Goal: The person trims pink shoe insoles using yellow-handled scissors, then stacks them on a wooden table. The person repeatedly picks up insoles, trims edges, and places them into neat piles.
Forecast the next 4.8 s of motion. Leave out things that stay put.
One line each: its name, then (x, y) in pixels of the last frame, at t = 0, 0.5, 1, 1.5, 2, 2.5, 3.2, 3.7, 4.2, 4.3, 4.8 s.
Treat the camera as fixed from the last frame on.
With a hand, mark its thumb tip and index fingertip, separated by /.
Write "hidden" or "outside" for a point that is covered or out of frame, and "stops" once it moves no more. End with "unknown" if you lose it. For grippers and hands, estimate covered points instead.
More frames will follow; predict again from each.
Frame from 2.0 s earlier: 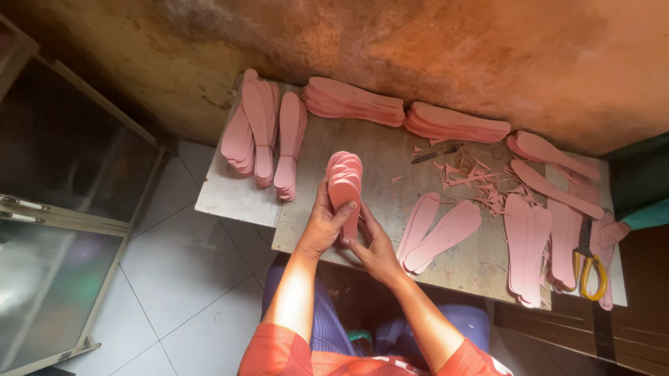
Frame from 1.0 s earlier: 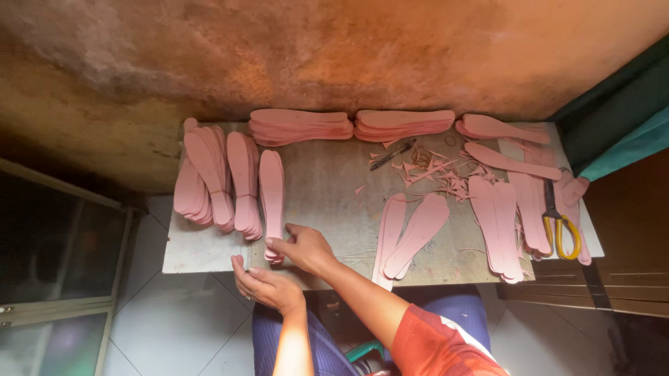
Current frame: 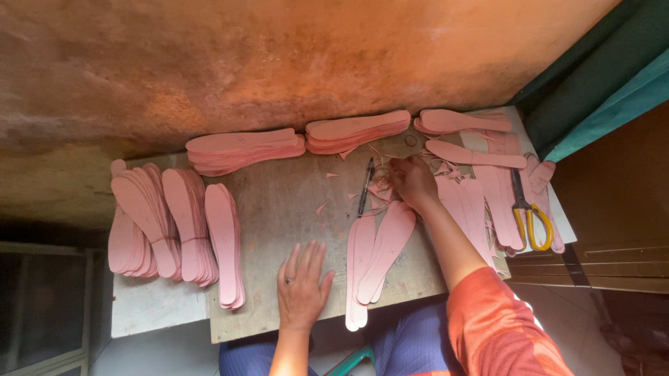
stack of pink insoles: (356, 131) (356, 131) (356, 131) (356, 131) (356, 131) (355, 132) (361, 143) (344, 173) (297, 252) stops
bunch of rubber bands: (385, 175) (384, 180) (423, 198) (426, 211) (430, 226) stops
left hand: (330, 274)/(320, 248) (324, 252)/(303, 228) (324, 253)/(303, 227) (325, 253)/(305, 227) (328, 254)/(306, 228) (329, 253)/(307, 228) (328, 254)/(306, 228) (320, 247)/(293, 223) (280, 246)/(251, 233) (287, 245)/(252, 235) (300, 241)/(260, 226)
right hand: (390, 175)/(391, 162) (383, 181)/(382, 177) (431, 192)/(426, 188) (380, 176)/(378, 162) (390, 110)/(395, 107) (392, 101)/(395, 114) (384, 142)/(398, 134) (373, 188)/(382, 187) (315, 285)/(335, 263) (315, 299)/(330, 267) (321, 283)/(336, 261)

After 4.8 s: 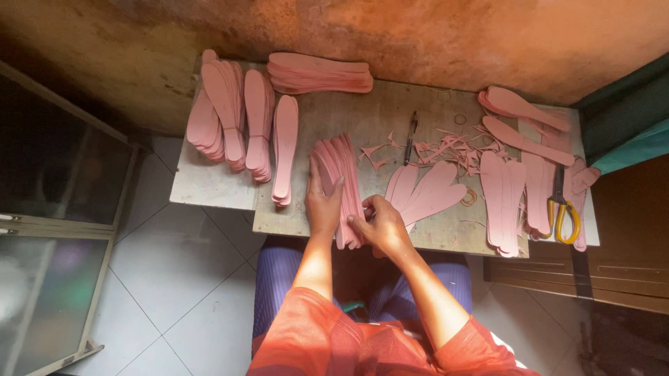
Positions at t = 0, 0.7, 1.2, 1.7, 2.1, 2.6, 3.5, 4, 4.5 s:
stack of pink insoles: (341, 189) (336, 182) (369, 180) (357, 196) (362, 178) (329, 163) (304, 157) (314, 155) (314, 155)
left hand: (342, 180)/(311, 155) (299, 170)/(311, 152) (324, 179)/(356, 144) (324, 214)/(344, 146) (337, 198)/(350, 145) (325, 203)/(321, 203) (293, 201)/(290, 198) (375, 205)/(370, 179) (370, 194)/(359, 171)
right hand: (352, 221)/(368, 208) (325, 199)/(353, 177) (355, 207)/(373, 173) (342, 219)/(363, 180) (337, 199)/(344, 183) (321, 172)/(318, 178) (408, 162)/(412, 156) (461, 122)/(461, 115) (444, 100)/(445, 98)

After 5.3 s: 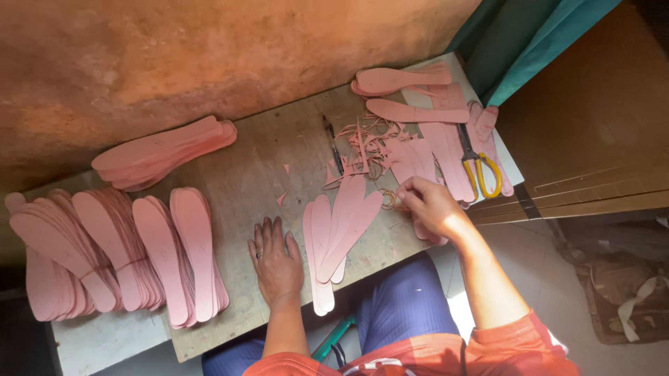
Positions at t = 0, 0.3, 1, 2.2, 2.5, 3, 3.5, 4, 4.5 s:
small bunch of pink insoles: (338, 235) (338, 235) (338, 235) (319, 237) (339, 201) (325, 200) (354, 192) (365, 195) (365, 195)
left hand: (289, 236)/(276, 219) (288, 234)/(276, 217) (289, 232)/(277, 215) (319, 241)/(302, 223) (333, 229)/(323, 217) (332, 222)/(331, 210) (331, 224)/(316, 210) (305, 233)/(287, 216) (309, 237)/(292, 219)
right hand: (404, 195)/(404, 197) (385, 136)/(385, 131) (409, 145)/(409, 143) (326, 249)/(323, 227) (348, 226)/(354, 201) (346, 244)/(349, 211) (375, 234)/(374, 226) (284, 196)/(287, 167) (222, 128)/(238, 111)

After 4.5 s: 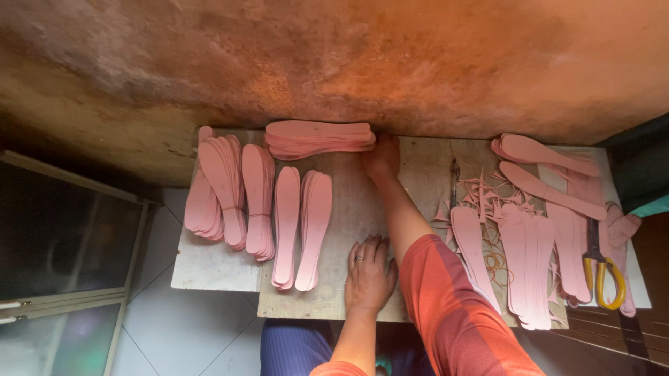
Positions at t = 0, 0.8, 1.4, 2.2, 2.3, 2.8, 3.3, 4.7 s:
stack of pink insoles: (319, 139) (306, 144) (374, 178) (407, 239) (404, 242) (404, 248) (402, 248) (426, 241)
left hand: (394, 262)/(385, 239) (395, 262)/(387, 239) (394, 258)/(386, 236) (389, 252)/(390, 238) (383, 256)/(390, 248) (384, 256)/(383, 248) (384, 261)/(387, 249) (362, 231)/(351, 227)
right hand: (360, 138)/(377, 129) (337, 172)/(340, 129) (386, 212)/(388, 205) (393, 280)/(395, 265) (393, 285)/(396, 270) (396, 286)/(399, 278) (392, 288)/(398, 270) (411, 280)/(413, 270)

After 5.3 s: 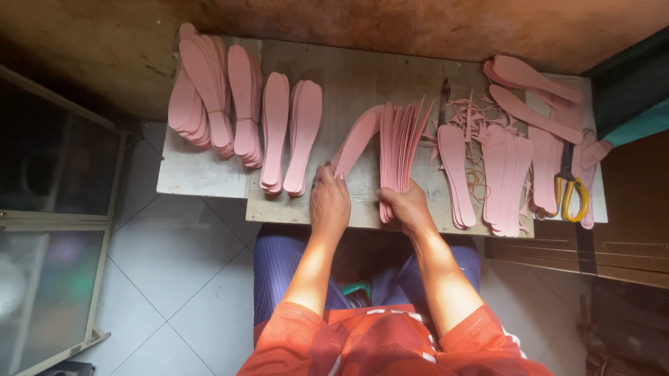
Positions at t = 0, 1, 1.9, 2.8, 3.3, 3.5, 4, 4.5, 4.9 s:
stack of pink insoles: (398, 159) (398, 145) (396, 158) stops
single pink insole: (353, 144) (340, 159) (361, 143) (353, 145) (340, 141) (340, 145) (376, 162) (350, 275) (370, 303)
yellow-handled scissors: (568, 181) (568, 181) (568, 181) (571, 210) (582, 243) (562, 262) (480, 236) (467, 245) (436, 289)
left hand: (340, 174)/(331, 167) (335, 185)/(331, 181) (355, 158)/(354, 155) (350, 157)/(348, 154) (338, 154)/(335, 151) (338, 156)/(338, 153) (390, 181)/(384, 174) (426, 265)/(419, 243) (405, 255)/(408, 240)
right hand: (380, 193)/(385, 188) (374, 193)/(422, 163) (506, 197)/(517, 189) (578, 217)/(591, 222) (585, 256)/(577, 254) (572, 275)/(539, 264) (437, 246)/(455, 237) (436, 266)/(446, 250) (433, 302)/(409, 282)

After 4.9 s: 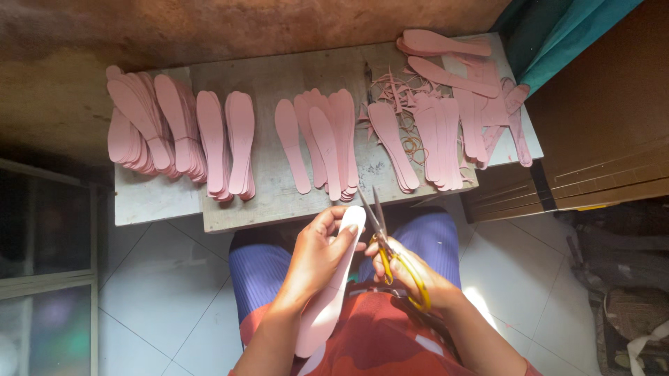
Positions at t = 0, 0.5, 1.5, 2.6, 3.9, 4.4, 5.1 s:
single pink insole: (331, 280) (334, 289) (337, 290) (310, 258) (308, 253) (304, 245) (308, 217)
yellow-handled scissors: (387, 251) (384, 258) (386, 260) (393, 242) (399, 250) (403, 252) (406, 247)
left hand: (353, 228)/(356, 214) (360, 238)/(363, 229) (363, 240)/(368, 231) (372, 216)/(369, 194) (374, 223)/(374, 201) (378, 223)/(381, 204) (388, 216)/(392, 227)
right hand: (389, 264)/(370, 254) (380, 274)/(369, 263) (380, 276)/(374, 269) (389, 258)/(372, 236) (401, 264)/(377, 249) (405, 266)/(384, 259) (405, 266)/(386, 230)

